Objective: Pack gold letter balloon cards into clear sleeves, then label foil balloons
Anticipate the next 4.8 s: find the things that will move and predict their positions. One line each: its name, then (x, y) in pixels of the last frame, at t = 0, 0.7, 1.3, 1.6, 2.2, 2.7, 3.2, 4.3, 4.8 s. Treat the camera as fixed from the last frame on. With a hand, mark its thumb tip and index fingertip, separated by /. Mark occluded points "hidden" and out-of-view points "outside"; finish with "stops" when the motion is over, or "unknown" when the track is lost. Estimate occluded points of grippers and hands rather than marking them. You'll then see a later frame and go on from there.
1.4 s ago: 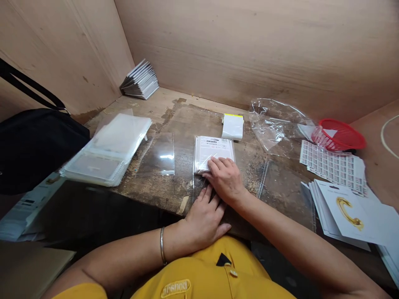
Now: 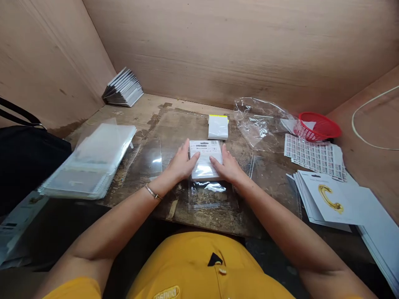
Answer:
clear sleeve packed with balloon cards: (205, 159) (205, 158) (200, 159) (202, 160) (200, 160) (196, 162) (194, 162) (200, 167) (204, 167)
right hand: (211, 158)/(223, 144) (211, 176)/(205, 168) (213, 184)/(209, 173) (215, 194)/(210, 185) (204, 201)/(199, 199) (196, 208)/(194, 208) (192, 219)/(188, 218) (277, 258)/(282, 270) (276, 266)/(282, 284)

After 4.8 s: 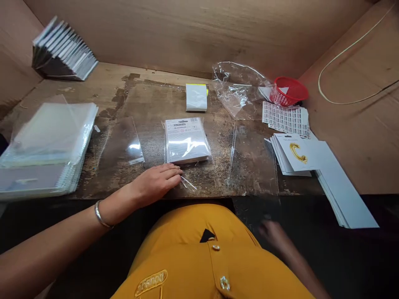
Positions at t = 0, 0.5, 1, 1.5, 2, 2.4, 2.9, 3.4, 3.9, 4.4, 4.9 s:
clear sleeve packed with balloon cards: (186, 140) (185, 141) (183, 141) (184, 141) (181, 144) (179, 145) (180, 148) (180, 151) stops
left hand: (174, 179)/(179, 182) (172, 174)/(177, 174) (170, 171)/(171, 173) (173, 172)/(177, 170) (166, 157)/(165, 161) (161, 154)/(157, 151) (151, 153)/(155, 149) (160, 159)/(162, 154) (189, 79)/(187, 83) (195, 93)/(196, 91) (198, 93)/(199, 94)
right hand: (258, 212)/(263, 224) (210, 189)/(200, 164) (208, 170)/(199, 161) (205, 169)/(197, 165) (201, 148)/(202, 154) (200, 146)/(202, 152) (208, 142)/(208, 140) (212, 151)/(209, 142) (195, 86)/(201, 85) (203, 100)/(206, 101) (199, 99)/(197, 96)

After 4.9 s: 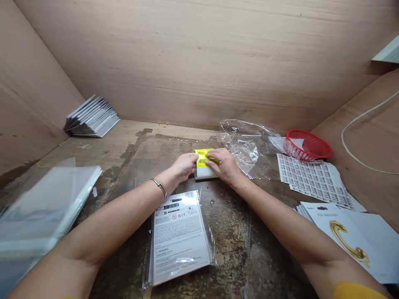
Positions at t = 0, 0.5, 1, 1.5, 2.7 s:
clear sleeve packed with balloon cards: (179, 235) (179, 235) (179, 235) (181, 228) (181, 225)
yellow barcode sticker: hidden hidden hidden (204, 215) (180, 240)
left hand: (205, 156)/(206, 156) (207, 159)/(208, 157) (205, 161)/(209, 159) (173, 251)/(183, 240) (163, 287)/(177, 267)
right hand: (206, 161)/(205, 157) (207, 162)/(207, 164) (209, 165)/(206, 168) (215, 203)/(218, 205) (183, 234)/(186, 241)

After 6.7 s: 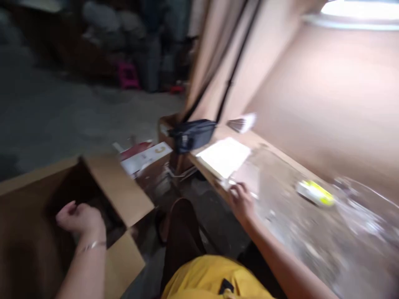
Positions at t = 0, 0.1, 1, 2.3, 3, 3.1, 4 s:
bunch of gold letter balloon cards: hidden hidden hidden (252, 111) (261, 96) (278, 100) (296, 224)
right hand: (232, 194)/(230, 196) (244, 201)/(240, 203) (286, 143)/(282, 135) (248, 130)/(249, 120) (256, 118)/(258, 114) unknown

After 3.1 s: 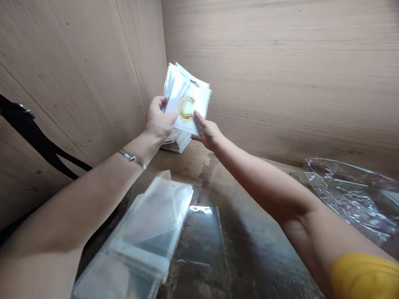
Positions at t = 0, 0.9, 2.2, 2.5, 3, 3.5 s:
bunch of gold letter balloon cards: (187, 101) outside (289, 281) stops
left hand: (173, 117)/(171, 103) outside/(290, 293) (169, 141)/(171, 135) (171, 141)/(177, 135) (173, 141)/(177, 138) (174, 142)/(174, 143)

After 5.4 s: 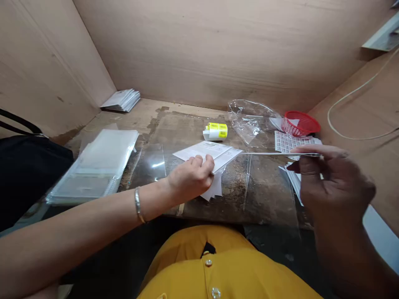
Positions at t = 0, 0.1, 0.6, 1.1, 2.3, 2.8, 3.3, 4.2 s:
bunch of gold letter balloon cards: (212, 184) (212, 184) (212, 184) (212, 184) (212, 184) (211, 190) (206, 190) (218, 168)
bunch of gold letter balloon cards: (207, 154) (208, 167) (203, 172) (205, 172) (213, 178) (212, 179) (207, 182) (221, 178)
single gold letter C balloon card: (277, 154) (284, 163) (232, 167) (220, 167) (216, 174) (214, 173) (209, 180) (221, 186)
left hand: (206, 176)/(206, 175) (210, 186)/(210, 181) (215, 202)/(231, 203) (214, 216)/(222, 212) (203, 200)/(209, 190) (203, 201)/(204, 186) (192, 168)/(183, 160) (215, 194)/(207, 170)
right hand: (304, 159)/(299, 141) (308, 165)/(301, 154) (205, 165)/(206, 166) (197, 168)/(193, 168) (231, 186)/(230, 167) (238, 169)/(237, 171) (219, 181)/(225, 178) (215, 192)/(217, 177)

